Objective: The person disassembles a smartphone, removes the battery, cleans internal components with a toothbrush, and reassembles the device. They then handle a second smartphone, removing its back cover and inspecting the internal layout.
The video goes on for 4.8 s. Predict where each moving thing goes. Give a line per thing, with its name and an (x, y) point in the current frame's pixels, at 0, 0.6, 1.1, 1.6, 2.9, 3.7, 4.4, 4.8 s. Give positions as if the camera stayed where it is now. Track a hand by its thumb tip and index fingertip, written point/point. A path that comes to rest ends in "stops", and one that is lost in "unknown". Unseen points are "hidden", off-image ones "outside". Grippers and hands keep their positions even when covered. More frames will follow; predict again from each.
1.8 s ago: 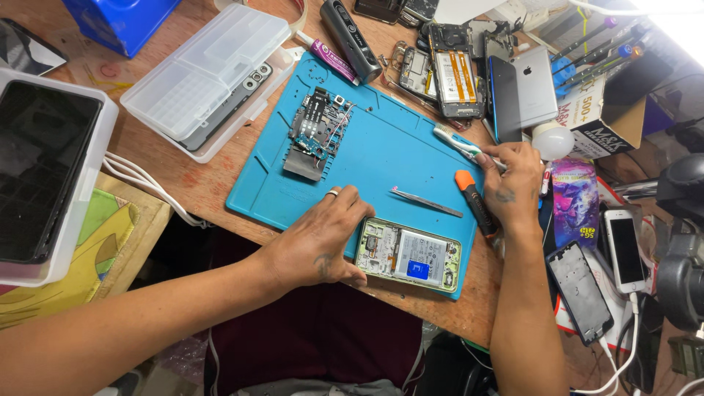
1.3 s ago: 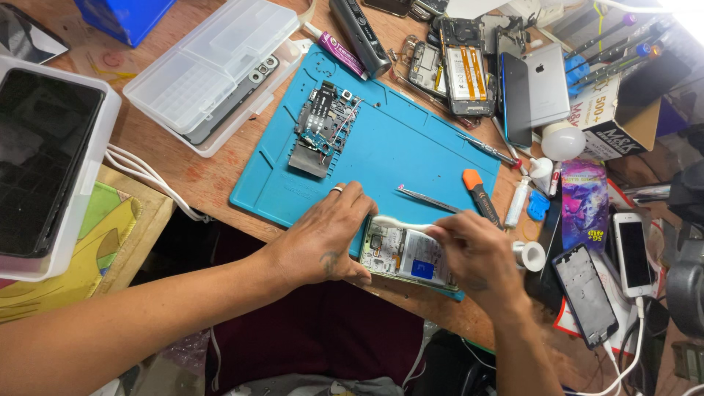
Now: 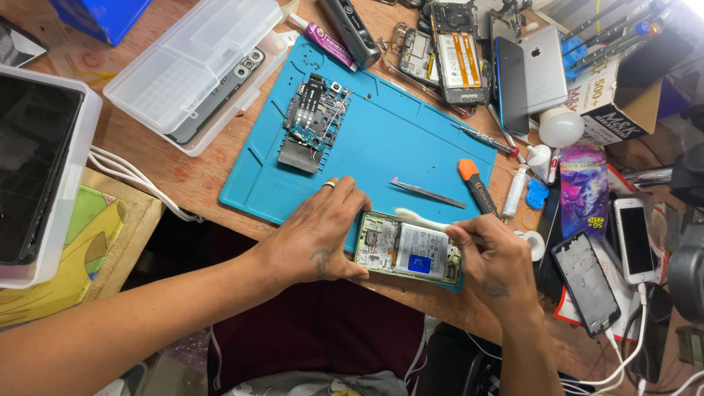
light green smartphone with open back: (408, 249) (409, 247) (410, 246) (410, 246) (407, 237) (405, 233) (399, 229) (400, 228)
green and white toothbrush: (445, 228) (463, 229) (451, 224) (463, 195) (478, 160) stops
orange and black pry tool: (479, 191) (479, 191) (479, 191) (479, 191) (479, 191) (480, 183) (491, 216) (472, 211)
left hand: (360, 282)/(362, 210) (361, 279)/(362, 210) (362, 278)/(363, 209) (360, 277)/(362, 208) (365, 264)/(368, 198) (371, 268)/(370, 190) (368, 259)/(365, 186) (367, 262)/(366, 186)
right hand: (455, 230)/(461, 233) (461, 233)/(470, 233) (458, 227)/(471, 230) (474, 212)/(478, 202) (406, 282)/(430, 218) (484, 193)/(489, 176) (468, 220)/(491, 204) (449, 219)/(471, 201)

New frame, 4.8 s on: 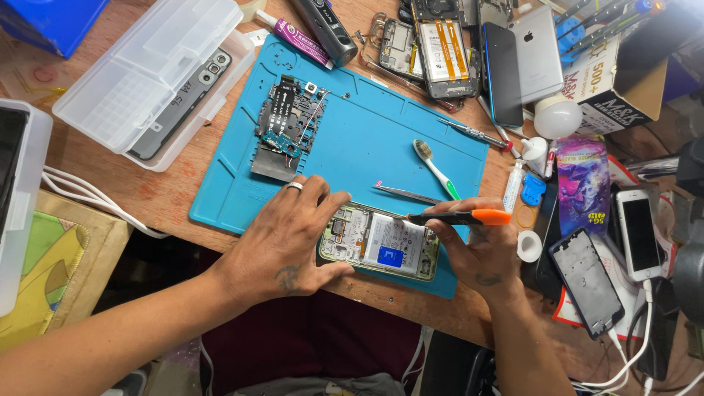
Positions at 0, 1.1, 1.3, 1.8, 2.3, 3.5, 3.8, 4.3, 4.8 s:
orange and black pry tool: (456, 218) (434, 191) (432, 200) (433, 199) (430, 197) (398, 270) (394, 266) (393, 270) (425, 254)
left hand: (347, 276)/(343, 196) (361, 279)/(370, 202) (352, 272)/(372, 203) (352, 272)/(372, 203) (355, 275)/(372, 201) (345, 270)/(364, 199) (343, 266)/(363, 202) (343, 275)/(367, 210) (349, 274)/(360, 208)
right hand: (432, 227)/(454, 208) (407, 207)/(412, 173) (404, 216)/(414, 199) (409, 210)/(418, 203) (409, 210)/(416, 201) (426, 284)/(403, 261) (426, 279)/(397, 262) (424, 289)/(396, 265) (434, 263)/(427, 245)

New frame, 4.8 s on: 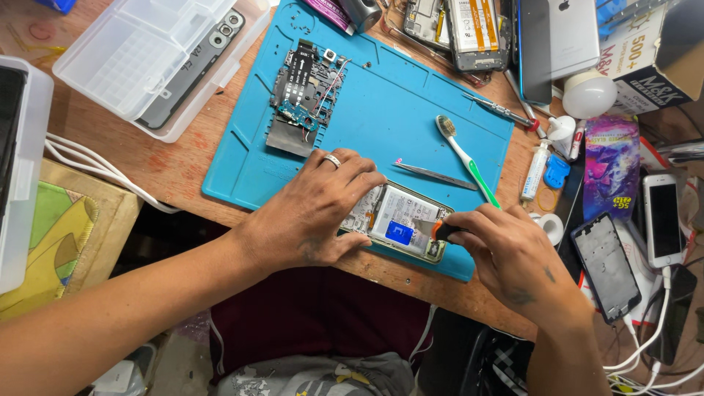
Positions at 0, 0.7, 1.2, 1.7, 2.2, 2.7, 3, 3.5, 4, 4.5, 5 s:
light green smartphone with open back: (395, 218) (397, 217) (396, 216) (392, 210) (392, 216) (402, 224) (399, 225) (402, 244) (405, 244) (411, 227) (392, 219)
orange and black pry tool: (447, 232) (441, 242) (489, 229) (507, 235) (507, 231) (508, 234) (491, 241) stops
left hand: (364, 250)/(380, 181) (362, 251)/(384, 177) (378, 255)/(387, 242) (398, 341)/(365, 315) (368, 265)/(381, 165) (366, 260)/(391, 197) (368, 262)/(391, 196) (393, 295)/(399, 202) (394, 300)/(397, 172) (362, 209)/(363, 189) (365, 199)/(355, 180)
right hand: (455, 242)/(448, 223) (449, 248)/(441, 232) (467, 230)/(471, 207) (494, 241)/(508, 205) (490, 236)/(505, 204) (476, 234)/(490, 204) (461, 228)/(468, 211) (437, 302)/(454, 214) (423, 298)/(437, 221) (425, 279)/(457, 214) (404, 268)/(442, 209)

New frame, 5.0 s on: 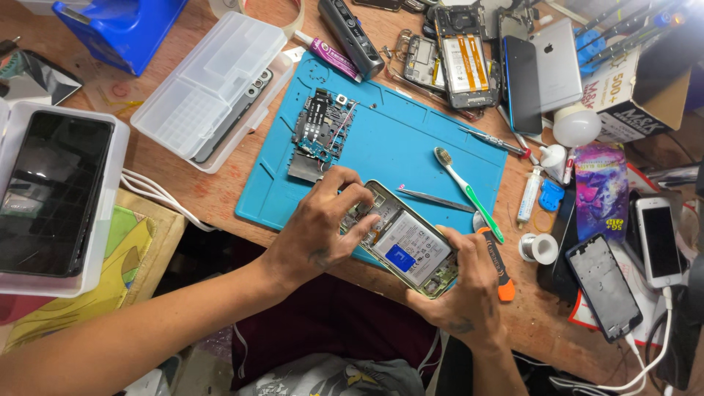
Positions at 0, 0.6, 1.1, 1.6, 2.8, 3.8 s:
light green smartphone with open back: (401, 239) (383, 229) (384, 227) (387, 224) (389, 222) (399, 224)
left hand: (376, 221)/(367, 204) (360, 200)/(352, 199) (363, 193)/(359, 182) (294, 108)/(285, 114) (291, 83)/(293, 90) (382, 224)/(382, 210)
right hand: (413, 283)/(444, 229) (379, 275)/(417, 228) (377, 270)/(420, 226) (376, 268)/(423, 224) (379, 267)/(425, 222) (380, 272)/(430, 225)

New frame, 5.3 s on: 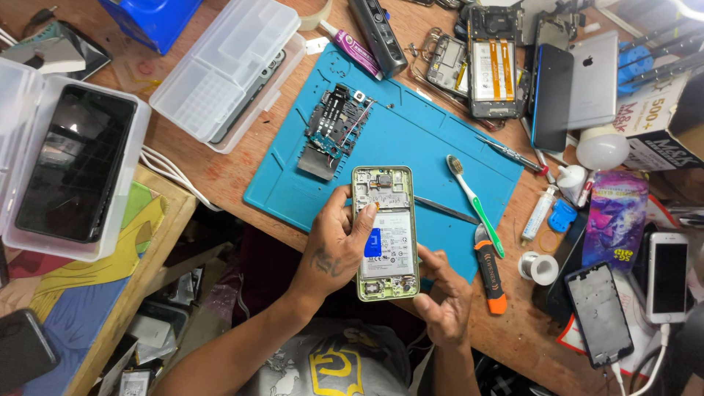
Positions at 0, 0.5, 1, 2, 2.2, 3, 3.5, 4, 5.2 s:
light green smartphone with open back: (385, 233) (391, 228) (443, 234) (439, 222) (449, 221) (434, 236) (432, 251) (430, 256) (423, 269)
left hand: (377, 205)/(378, 196) (384, 216)/(385, 183) (403, 251)/(396, 208) (414, 286)/(404, 213) (394, 275)/(396, 265) (410, 246)/(380, 179) (421, 198)/(409, 181) (437, 240)/(428, 180) (453, 214)/(425, 195)
right hand: (418, 296)/(418, 246) (407, 272)/(419, 237) (497, 255)/(409, 218) (480, 230)/(403, 203) (492, 229)/(411, 203) (480, 246)/(397, 224) (475, 252)/(394, 240) (475, 260)/(411, 251) (461, 266)/(394, 258)

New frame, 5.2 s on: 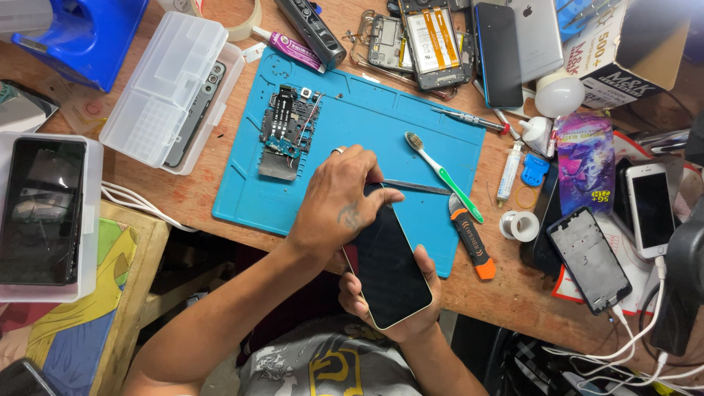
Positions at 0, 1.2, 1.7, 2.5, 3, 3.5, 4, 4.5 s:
light green smartphone with open back: (385, 257) (381, 256) (383, 247) (413, 222) (417, 228) (413, 234) (402, 253) (392, 266)
left hand: (404, 198)/(374, 184) (377, 174)/(374, 175) (379, 165)/(368, 169) (432, 304)/(418, 230) (416, 362)/(430, 326) (393, 263)/(344, 196) (376, 207)/(360, 195) (368, 211)/(362, 210)
right hand: (424, 247)/(356, 251) (427, 247)/(344, 253) (426, 235)/(340, 242) (460, 231)/(398, 199) (465, 227)/(376, 213) (459, 238)/(375, 217) (453, 263)/(382, 233) (446, 275)/(372, 246)

